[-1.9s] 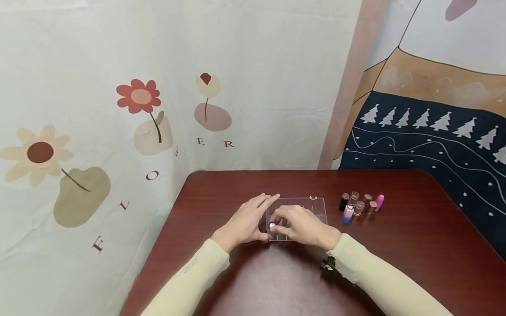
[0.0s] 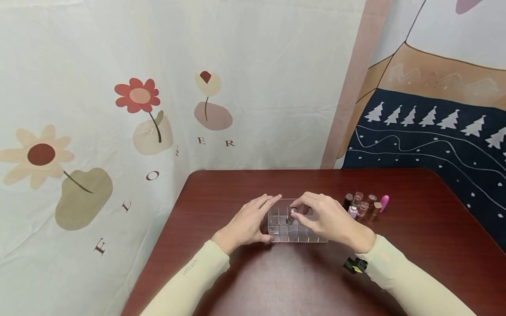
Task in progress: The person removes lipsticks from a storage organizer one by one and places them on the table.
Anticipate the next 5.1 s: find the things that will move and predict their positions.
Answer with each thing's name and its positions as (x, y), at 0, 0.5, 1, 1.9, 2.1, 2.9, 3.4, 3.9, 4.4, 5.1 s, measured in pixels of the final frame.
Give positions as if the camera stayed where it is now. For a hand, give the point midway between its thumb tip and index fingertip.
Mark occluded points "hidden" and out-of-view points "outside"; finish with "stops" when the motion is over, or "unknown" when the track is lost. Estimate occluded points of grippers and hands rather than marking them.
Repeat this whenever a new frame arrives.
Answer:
lipstick with shiny silver cap: (291, 216) (301, 212) (315, 206) (343, 202) (351, 200) (380, 197) (391, 196) (393, 200) (392, 206) (388, 212)
right hand: (286, 213) (297, 210) (312, 205) (341, 200) (350, 198) (381, 193) (394, 193) (393, 196) (389, 201) (384, 207)

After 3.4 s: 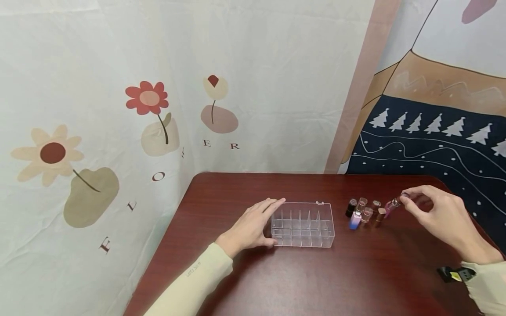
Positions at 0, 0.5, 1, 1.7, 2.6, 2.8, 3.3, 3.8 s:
lipstick with shiny silver cap: (396, 202) (398, 206) (396, 212) (392, 218) (388, 221) stops
right hand: (399, 199) (398, 202) (394, 207) (388, 213) (386, 215) (386, 215) (387, 214) (389, 210)

